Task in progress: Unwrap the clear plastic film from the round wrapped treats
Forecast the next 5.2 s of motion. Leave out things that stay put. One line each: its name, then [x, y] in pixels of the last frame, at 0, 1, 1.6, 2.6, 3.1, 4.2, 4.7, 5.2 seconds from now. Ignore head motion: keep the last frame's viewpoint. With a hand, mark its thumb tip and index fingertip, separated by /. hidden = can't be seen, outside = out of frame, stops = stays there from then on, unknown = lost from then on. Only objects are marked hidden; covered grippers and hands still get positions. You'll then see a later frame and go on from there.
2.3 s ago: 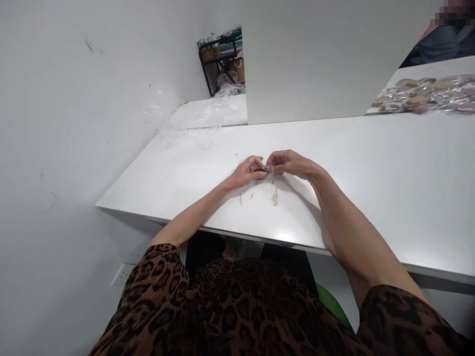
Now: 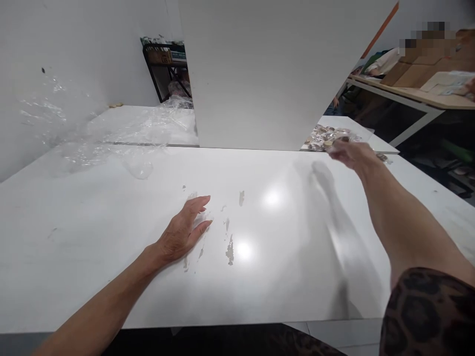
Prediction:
clear plastic film sheet: hidden [180, 155] [184, 152] [188, 210] [194, 206] [198, 201] [186, 208] [186, 193]
pink round wrapped treat: hidden [181, 156] [188, 155] [189, 212] [195, 211] [200, 212] [198, 222] [191, 207]
left hand: [206, 222]/[212, 198] [198, 213]/[205, 197] [189, 196]/[186, 177] [172, 180]/[200, 185] [179, 187]/[200, 184] [163, 182]/[177, 174] [146, 178]/[155, 164] [175, 185]/[173, 179]
right hand: [329, 143]/[337, 146] [191, 166]/[197, 156] [188, 155]/[199, 155] [210, 200]/[210, 199] [202, 204]/[210, 194] [225, 186]/[220, 191] [205, 204]/[206, 197] [217, 202]/[219, 196]

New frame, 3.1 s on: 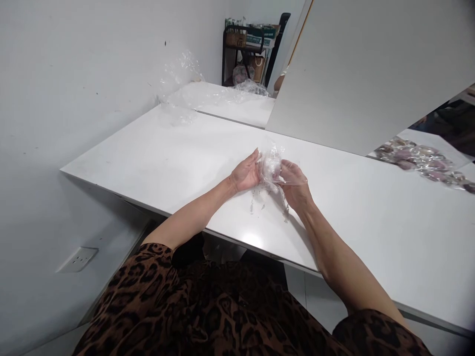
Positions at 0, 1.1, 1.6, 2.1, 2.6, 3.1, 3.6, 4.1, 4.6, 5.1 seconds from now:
clear plastic film sheet: [271, 166] [271, 165] [264, 166] [262, 157] [271, 167] [267, 166] [268, 165] [272, 165] [258, 160] [277, 166]
pink round wrapped treat: [271, 170] [270, 174] [270, 180] [261, 168] [265, 172] [266, 176] [268, 173] [268, 180] [260, 181] [273, 186]
pink round wrapped treat: hidden hidden hidden [272, 169] [278, 173] [278, 175] [278, 177] [278, 178] [266, 174] [277, 180]
left hand: [260, 149]/[275, 152] [247, 143]/[256, 141] [239, 136]/[247, 127] [253, 148]/[246, 146] [259, 149]/[253, 154] [250, 141]/[261, 142] [245, 136]/[258, 144] [269, 156]/[264, 156] [256, 153]/[254, 156] [263, 145]/[264, 155]
right hand: [283, 164]/[282, 162] [301, 157]/[287, 164] [281, 166]/[278, 164] [286, 170]/[289, 166] [291, 172]/[291, 166] [278, 168]/[280, 162] [286, 168]/[290, 163] [287, 171]/[293, 168] [271, 192]/[275, 164] [314, 154]/[312, 157]

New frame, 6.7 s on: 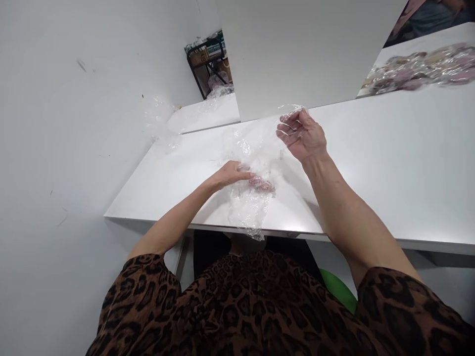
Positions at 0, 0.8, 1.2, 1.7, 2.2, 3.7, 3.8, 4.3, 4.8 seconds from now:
clear plastic film sheet: [256, 173] [240, 121] [247, 147] [227, 137] [174, 112] [175, 123] stops
pink round wrapped treat: [265, 186] [277, 183] [277, 183] [277, 183] [277, 183] [254, 162] [252, 162] [257, 161] [256, 158]
pink round wrapped treat: [256, 182] [262, 161] [254, 161] [249, 162] [249, 161] [256, 154] stops
clear plastic film sheet: hidden hidden hidden hidden hidden [218, 127] [218, 127] [218, 127] [227, 122]
left hand: [258, 174]/[249, 174] [207, 89]/[221, 92] [234, 148]/[216, 134] [212, 131]/[206, 137] [191, 115]/[182, 116] [254, 148]/[265, 156] [251, 144]/[266, 156] [252, 148]/[261, 151] [237, 134]/[236, 133]
right hand: [299, 97]/[288, 117] [284, 110]/[279, 109] [251, 147]/[253, 145] [248, 147]/[251, 137] [258, 142]/[260, 135] [254, 146]/[270, 146] [253, 146]/[268, 147] [250, 153]/[261, 152] [249, 154]/[258, 153]

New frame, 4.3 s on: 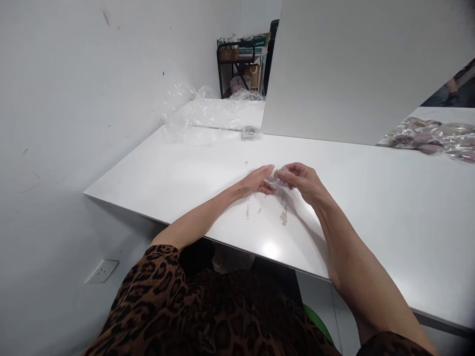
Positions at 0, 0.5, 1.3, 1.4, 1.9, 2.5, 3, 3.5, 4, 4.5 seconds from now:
pink round wrapped treat: [279, 181] [280, 179] [307, 166] [309, 164] [293, 166] [292, 168] [305, 170] [397, 155] hidden hidden
pink round wrapped treat: [281, 176] [281, 175] [307, 161] [309, 159] [292, 156] [291, 160] [306, 166] [399, 150] hidden hidden
clear plastic film sheet: [251, 133] [250, 129] [259, 161] [259, 159] [256, 139] [263, 149] [242, 154] [250, 155] [256, 160] [279, 191]
brown round wrapped treat: [250, 133] [251, 128] [258, 164] [257, 162] [250, 140] [258, 148] [240, 158] [249, 158] [255, 163] [278, 195]
left hand: [275, 165]/[280, 169] [255, 143]/[253, 142] [249, 161]/[246, 161] [250, 161]/[246, 160] [244, 167]/[244, 168] [250, 171]/[249, 170] [233, 153]/[230, 153] [240, 156]/[235, 156] [245, 158]/[240, 157] [269, 169]/[264, 173]
right hand: [276, 171]/[283, 171] [273, 172]/[279, 172] [307, 150]/[311, 160] [309, 150]/[311, 161] [295, 157]/[295, 160] [293, 157]/[292, 164] [308, 155]/[310, 162] [412, 139]/[417, 144] [338, 174]/[347, 173] [288, 180]/[293, 182]

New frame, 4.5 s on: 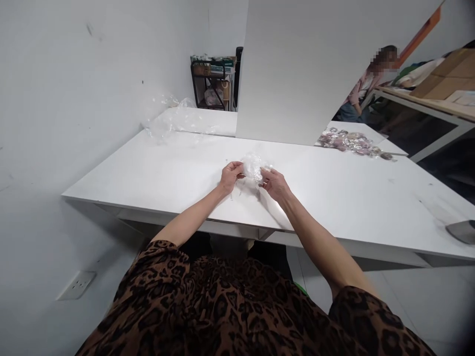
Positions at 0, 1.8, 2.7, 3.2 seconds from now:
greenish round wrapped treat: hidden [270, 167] [246, 166] [241, 166]
left hand: [245, 161]/[241, 165] [253, 166]/[254, 168] [231, 150]/[230, 152] [219, 147]/[226, 146]
right hand: [258, 167]/[262, 170] [293, 148]/[287, 152] [252, 171]/[254, 167] [259, 167]/[261, 166]

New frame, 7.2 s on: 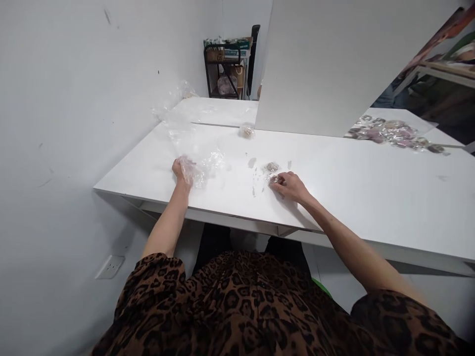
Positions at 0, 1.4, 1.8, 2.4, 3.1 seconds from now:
clear plastic film sheet: [200, 166] hidden [203, 172] [242, 183] [191, 108]
brown round wrapped treat: [276, 181] [345, 171] hidden hidden hidden
greenish round wrapped treat: [272, 167] [342, 171] hidden hidden hidden
right hand: [272, 184]/[277, 181] [343, 159]/[350, 166] [326, 140]/[335, 144] [233, 181]/[235, 179] [262, 163]/[262, 163]

